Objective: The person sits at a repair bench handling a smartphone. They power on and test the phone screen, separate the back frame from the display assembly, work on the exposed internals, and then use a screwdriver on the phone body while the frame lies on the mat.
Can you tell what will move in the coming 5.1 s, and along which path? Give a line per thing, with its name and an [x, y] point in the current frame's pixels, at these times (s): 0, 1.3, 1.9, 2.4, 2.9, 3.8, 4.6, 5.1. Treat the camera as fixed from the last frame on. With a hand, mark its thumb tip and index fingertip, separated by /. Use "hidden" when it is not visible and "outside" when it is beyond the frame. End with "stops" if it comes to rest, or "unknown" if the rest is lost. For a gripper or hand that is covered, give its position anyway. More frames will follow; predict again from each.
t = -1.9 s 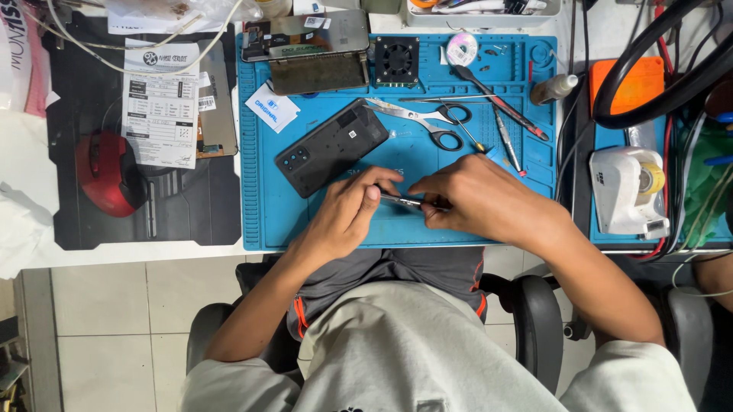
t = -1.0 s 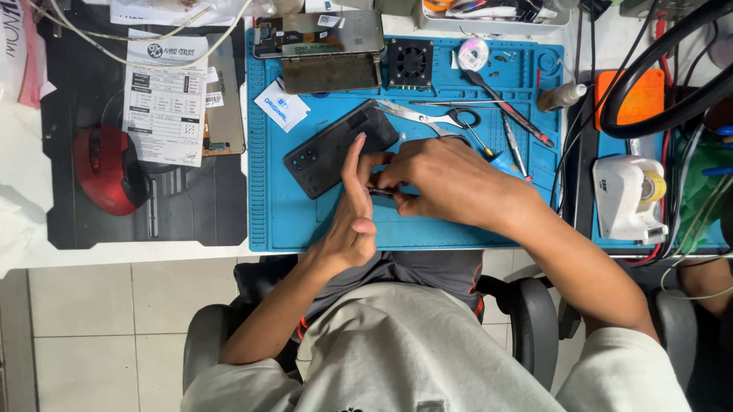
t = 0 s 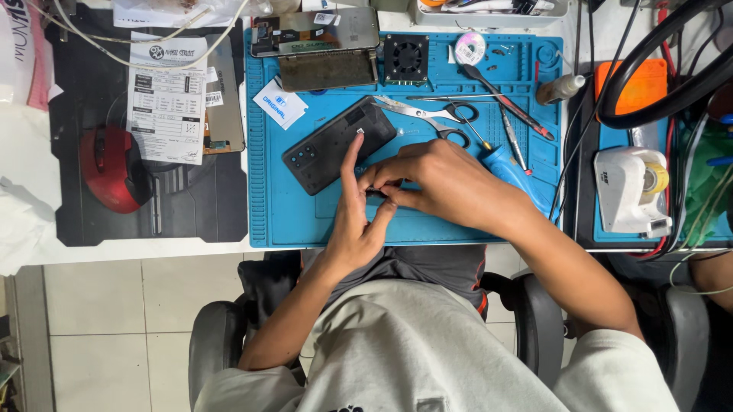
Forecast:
smartphone with exposed internals: [383, 193] [431, 188] [460, 220] [448, 247] [459, 277] [484, 295] stops
left hand: [394, 199]/[359, 137] [363, 188]/[381, 134] [481, 263]/[430, 132] [486, 270]/[381, 188] [476, 279]/[350, 255] [453, 295]/[359, 281] [449, 299]/[361, 283] [452, 303]/[367, 276]
right hand: [389, 198]/[369, 182] [463, 183]/[451, 172] [463, 240]/[421, 233] [494, 281]/[440, 262] [547, 276]/[499, 246] [531, 280]/[514, 263] [530, 284]/[517, 261] [533, 289]/[522, 267]

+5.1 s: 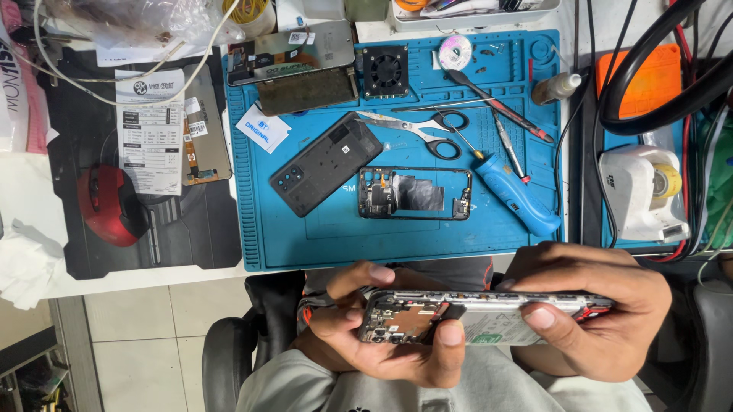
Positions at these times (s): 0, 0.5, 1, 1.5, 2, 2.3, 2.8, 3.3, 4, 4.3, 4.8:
smartphone with exposed internals: [481, 318] [496, 322] [493, 327] [483, 322] [481, 319] [478, 315] [474, 314] [463, 308] [453, 321] [447, 326] [448, 326]
left hand: [447, 323]/[357, 299] [453, 331]/[352, 298] [461, 325]/[371, 288] [455, 325]/[367, 281] [453, 325]/[364, 281] [449, 328]/[364, 286] [456, 329]/[368, 286] [455, 333]/[358, 299] [483, 355]/[418, 310] [461, 339]/[363, 368] [476, 337]/[382, 365]
right hand: [532, 306]/[521, 282] [540, 333]/[527, 296] [524, 341]/[528, 298] [519, 346]/[532, 310] [519, 352]/[532, 308] [514, 343]/[528, 299] [510, 347]/[523, 299] [517, 331]/[525, 283] [528, 304]/[507, 267] [519, 299]/[494, 267] [519, 295]/[495, 267]

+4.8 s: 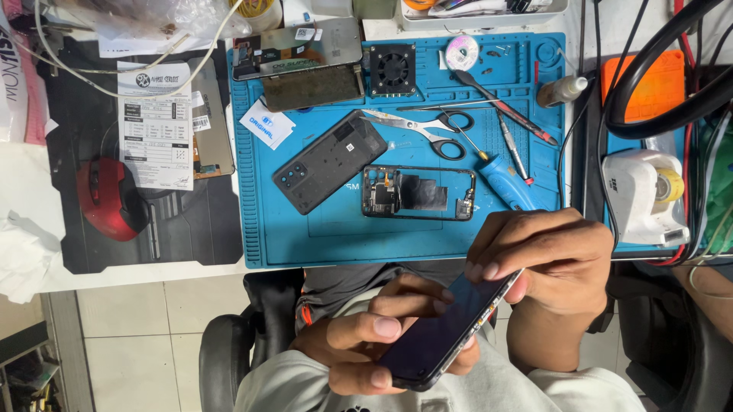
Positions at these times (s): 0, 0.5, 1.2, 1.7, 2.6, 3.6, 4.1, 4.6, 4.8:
smartphone with exposed internals: [450, 326] [451, 319] [453, 318] [456, 311] [482, 201] [439, 209] [448, 206] [447, 212] [446, 216]
green-handled soldering iron: hidden hidden hidden hidden hidden hidden hidden [662, 86] [565, 246]
left hand: [476, 338]/[383, 364] [471, 314]/[404, 311] [463, 323]/[367, 338] [453, 319]/[362, 326] [384, 220]/[359, 150] [414, 219]/[417, 205] [418, 216]/[419, 209] [400, 226]/[418, 214] [402, 230]/[416, 220]
right hand: [522, 296]/[497, 268] [513, 291]/[497, 264] [513, 293]/[500, 264] [519, 296]/[511, 264] [517, 211]/[528, 202] [487, 142]/[483, 121] unknown

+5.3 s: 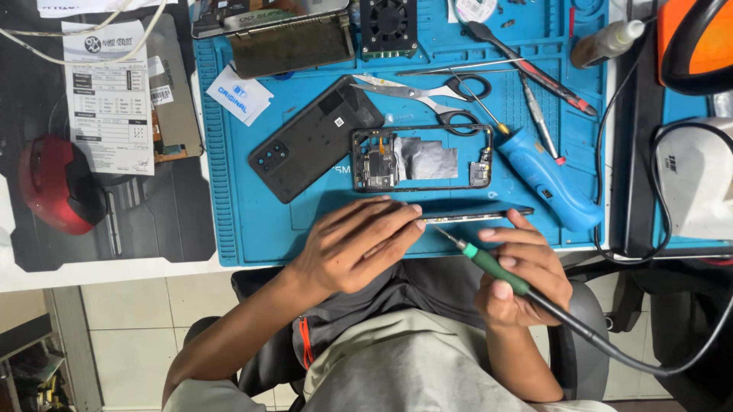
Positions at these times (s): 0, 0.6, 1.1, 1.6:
green-handled soldering iron: [510, 280] [533, 281] [504, 308] [506, 312]
left hand: [406, 234]/[419, 220] [408, 245]/[421, 234] [409, 252]/[420, 236] [407, 253]/[419, 239]
right hand: [500, 281]/[513, 258] [510, 285]/[537, 269] [480, 292]/[495, 278] [481, 291]/[493, 280]

